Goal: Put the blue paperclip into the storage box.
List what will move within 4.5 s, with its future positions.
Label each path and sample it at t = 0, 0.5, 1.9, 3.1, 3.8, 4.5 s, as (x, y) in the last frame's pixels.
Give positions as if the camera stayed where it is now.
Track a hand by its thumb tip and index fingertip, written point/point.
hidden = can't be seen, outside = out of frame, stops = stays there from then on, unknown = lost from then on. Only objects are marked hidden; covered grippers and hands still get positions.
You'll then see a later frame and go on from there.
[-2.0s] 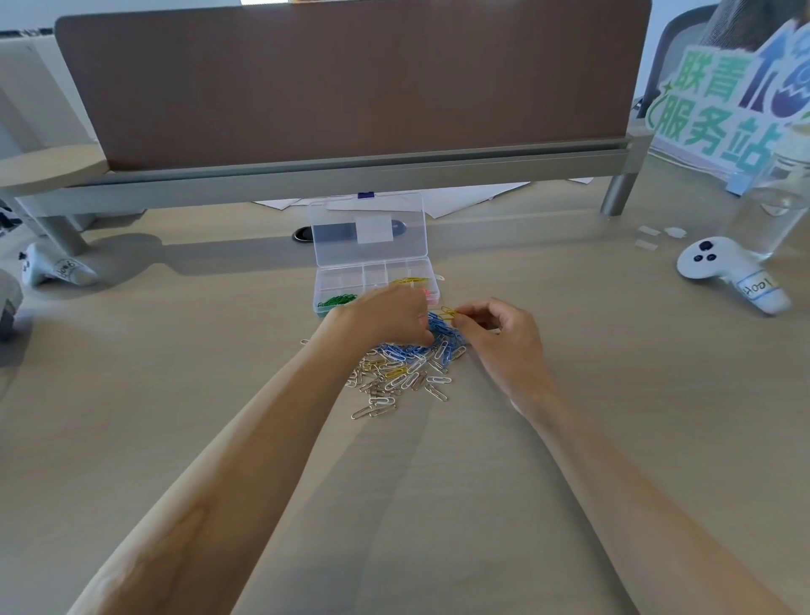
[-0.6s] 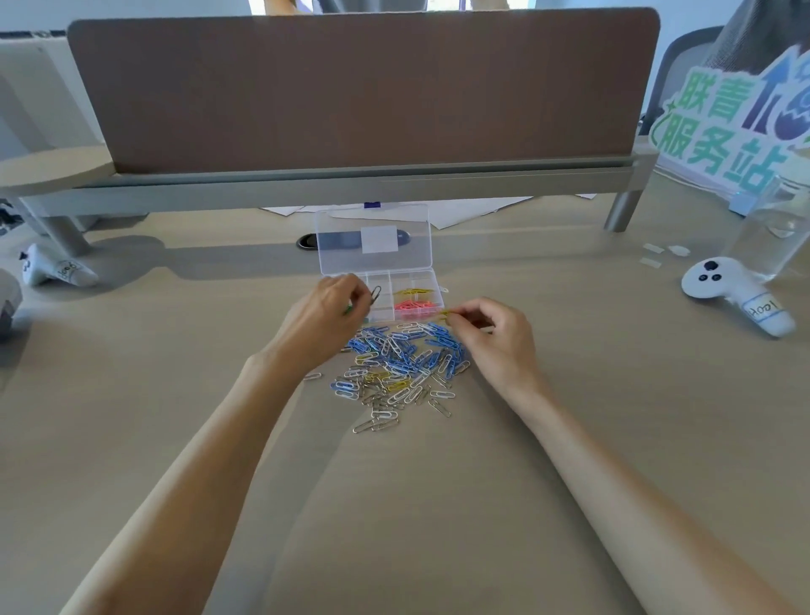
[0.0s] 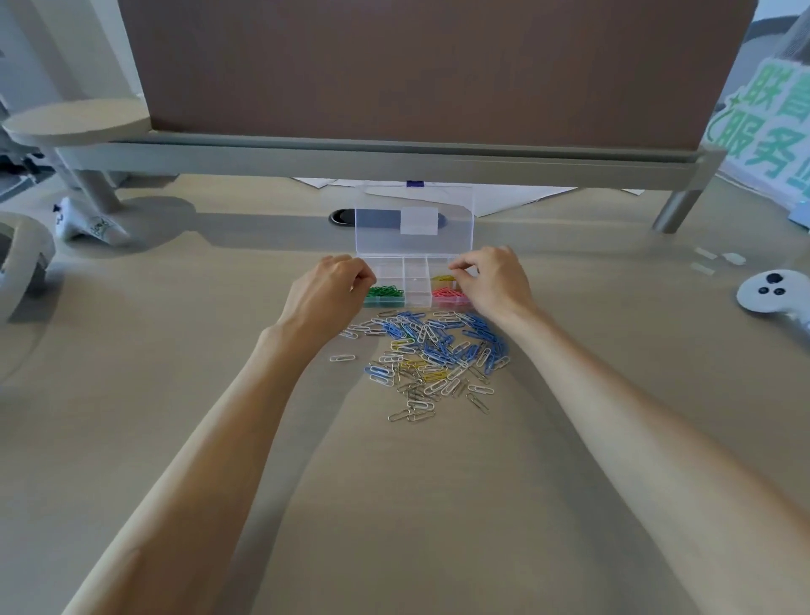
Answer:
blue paperclip: hidden hidden hidden (426, 315) (454, 259) hidden
left hand: (363, 274)/(369, 283) (399, 329)/(400, 330) (381, 325)/(383, 315) (416, 313)/(418, 314) (367, 273)/(371, 260) (395, 328)/(404, 328)
right hand: (455, 265)/(449, 265) (446, 353)/(435, 346) (403, 333)/(406, 334) (432, 327)/(430, 309) (456, 259)/(452, 259) (445, 315)/(435, 309)

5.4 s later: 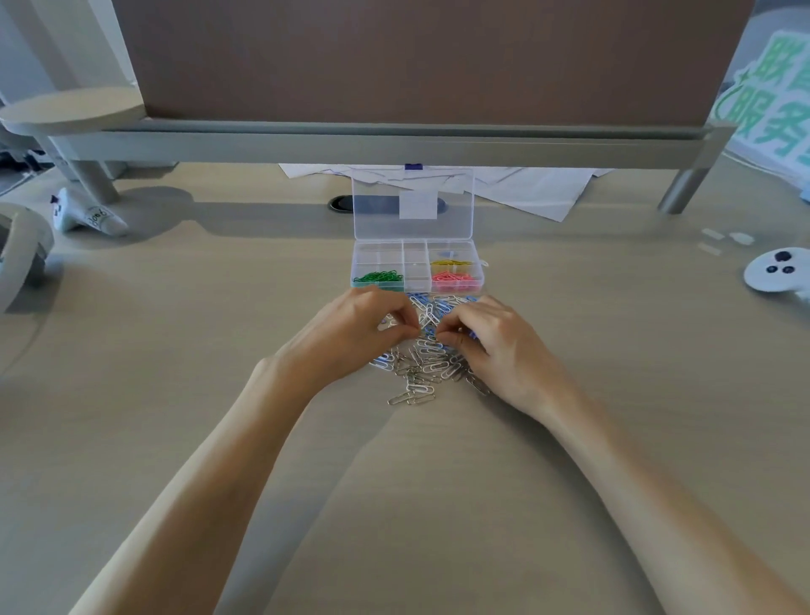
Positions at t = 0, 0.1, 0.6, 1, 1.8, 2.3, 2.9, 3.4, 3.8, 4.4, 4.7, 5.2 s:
yellow paperclip: hidden hidden hidden hidden hidden (413, 320) (447, 252) hidden hidden hidden hidden hidden
left hand: (415, 330)/(415, 329) (418, 328)/(419, 330) (392, 313)/(402, 308) (390, 315)/(394, 315) (394, 316)/(396, 322) (405, 322)/(404, 332) (380, 249)/(388, 249) (361, 245)/(375, 242) (339, 296)/(348, 295) (339, 310)/(348, 308) (360, 318)/(368, 308) (361, 312)/(359, 316)
right hand: (441, 336)/(443, 337) (437, 330)/(437, 323) (468, 268)/(469, 278) (462, 248)/(462, 257) (413, 323)/(410, 315) (413, 325)/(414, 319) (456, 253)/(451, 251) (470, 253)/(463, 253) (486, 297)/(475, 296) (485, 313)/(477, 306) (497, 325)/(475, 310) (492, 319)/(477, 308)

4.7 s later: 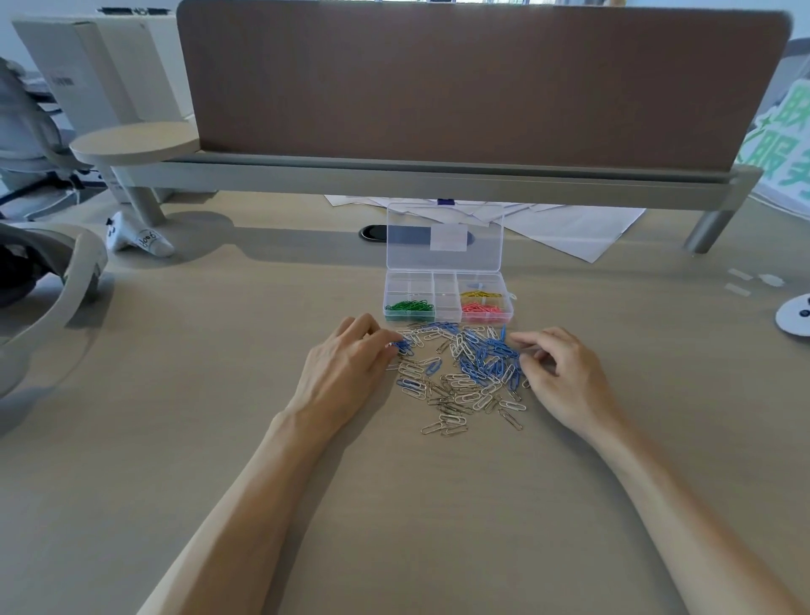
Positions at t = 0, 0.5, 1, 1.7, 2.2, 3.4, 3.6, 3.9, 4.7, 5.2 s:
blue paperclip: hidden hidden hidden hidden hidden hidden (485, 327) (490, 268) (482, 285) (482, 285)
left hand: (393, 346)/(401, 336) (394, 340)/(393, 344) (442, 357)/(445, 356) (411, 350)/(414, 352) (425, 333)/(412, 335) (460, 351)/(468, 339) (437, 332)/(445, 330) (390, 323)/(409, 320) (441, 355)/(437, 344) (413, 342)/(421, 341)
right hand: (527, 358)/(505, 342) (522, 352)/(507, 340) (471, 373)/(466, 367) (477, 365)/(472, 362) (479, 365)/(473, 361) (478, 361)/(472, 356) (492, 329)/(488, 328) (498, 262)/(492, 262) (504, 352)/(505, 339) (486, 352)/(498, 343)

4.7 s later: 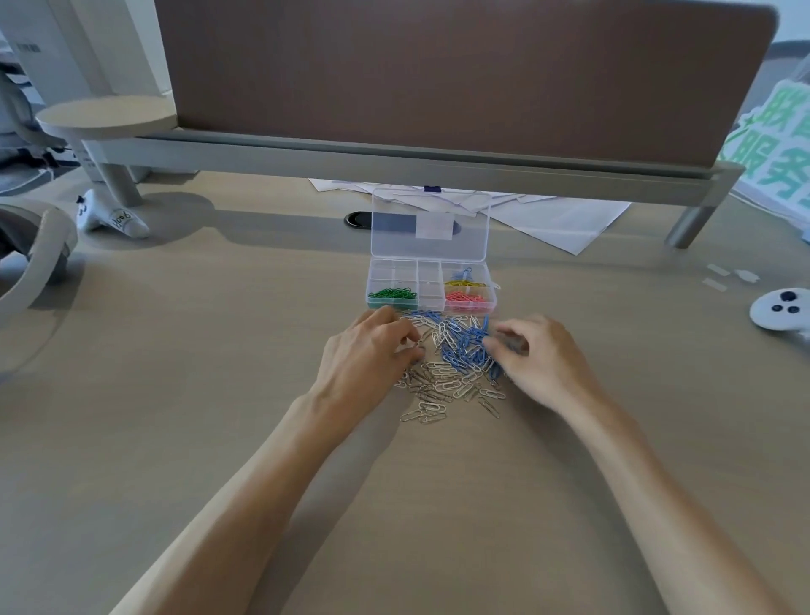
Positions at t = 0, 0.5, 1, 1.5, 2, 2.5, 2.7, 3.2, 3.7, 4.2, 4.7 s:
blue paperclip: hidden hidden hidden (502, 312) (499, 314) (498, 314) (499, 313) (500, 312) (485, 271) hidden hidden
left hand: (423, 343)/(419, 332) (394, 329)/(403, 329) (418, 334)/(418, 335) (469, 329)/(468, 318) (468, 335)/(460, 330) (458, 337)/(461, 337) (462, 331)/(461, 329) (467, 314)/(473, 312) (451, 252)/(455, 254) (428, 255)/(440, 251) (444, 315)/(452, 306)
right hand: (486, 341)/(487, 329) (468, 341)/(480, 332) (474, 334)/(477, 343) (511, 319)/(508, 325) (507, 320)/(506, 326) (508, 319)/(506, 325) (509, 318)/(507, 324) (508, 317)/(506, 322) (499, 272)/(497, 279) (475, 257)/(465, 256) (496, 338)/(483, 336)

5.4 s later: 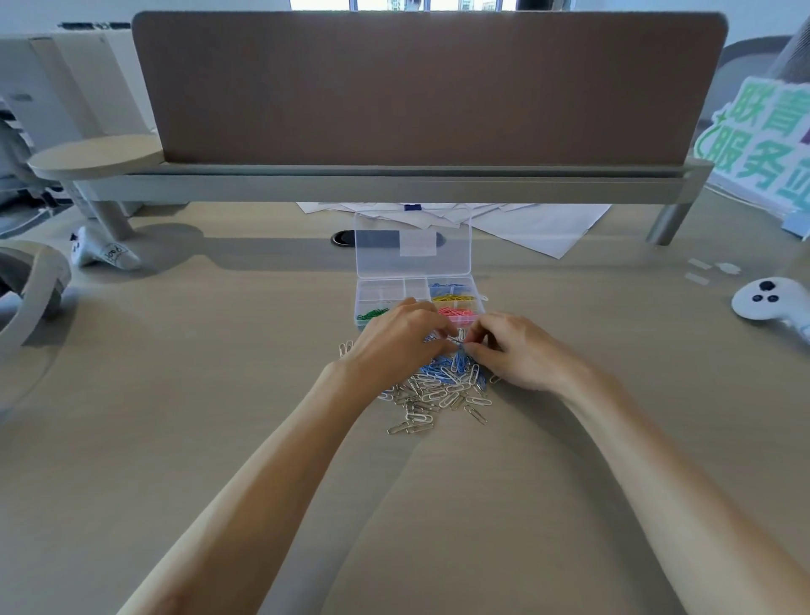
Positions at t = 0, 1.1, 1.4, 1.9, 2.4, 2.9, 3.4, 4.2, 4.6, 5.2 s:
blue paperclip: hidden (384, 306) (375, 289) hidden hidden hidden hidden hidden hidden hidden
blue paperclip: hidden (450, 301) (399, 295) (443, 272) hidden hidden hidden hidden hidden hidden
blue paperclip: hidden hidden hidden hidden hidden (484, 358) (481, 354) (482, 347) (472, 334) (454, 272)
left hand: (455, 341)/(456, 329) (373, 298)/(379, 298) (358, 283)/(371, 286) (387, 276)/(388, 268) (408, 318)/(417, 316) (423, 352)/(427, 342) (423, 350)/(428, 340) (435, 357)/(436, 356) (431, 352)/(433, 353) (430, 262)/(435, 262)
right hand: (466, 344)/(471, 347) (457, 302)/(459, 302) (413, 295)/(406, 291) (447, 271)/(445, 276) (477, 301)/(471, 301) (483, 357)/(493, 360) (484, 356)/(488, 358) (491, 347)/(488, 350) (477, 336)/(474, 336) (458, 271)/(452, 264)

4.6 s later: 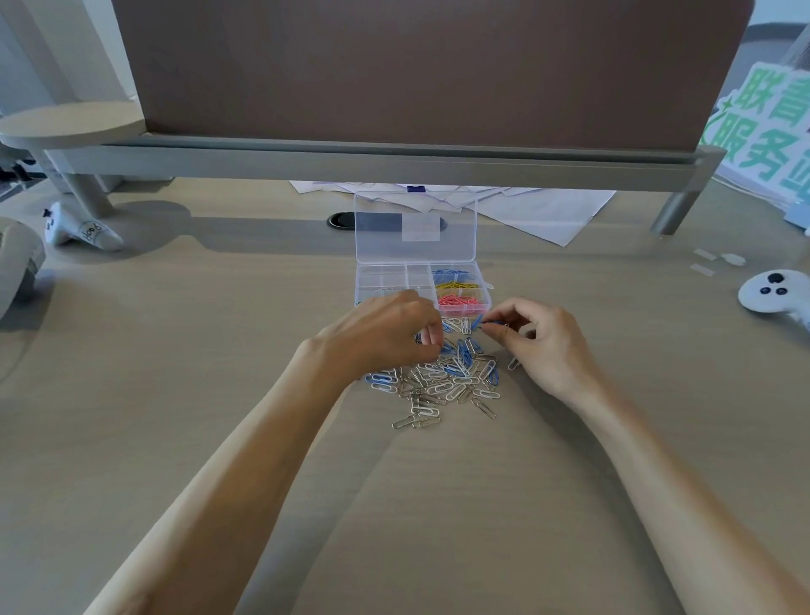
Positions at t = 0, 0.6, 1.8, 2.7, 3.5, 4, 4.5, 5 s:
blue paperclip: (480, 325) (458, 258) hidden hidden hidden hidden hidden hidden
left hand: (436, 342)/(438, 343) (434, 248)/(440, 248) (423, 267)/(428, 255) (418, 332)/(426, 326) (417, 352)/(415, 348) (401, 337)/(410, 337) (423, 348)/(427, 350) (421, 338)/(427, 342)
right hand: (485, 326)/(482, 326) (463, 258)/(456, 250) (467, 272)/(470, 270) (463, 331)/(478, 339) (474, 341)/(475, 348) (478, 330)/(477, 342) (483, 334)/(481, 343) (466, 332)/(467, 330)

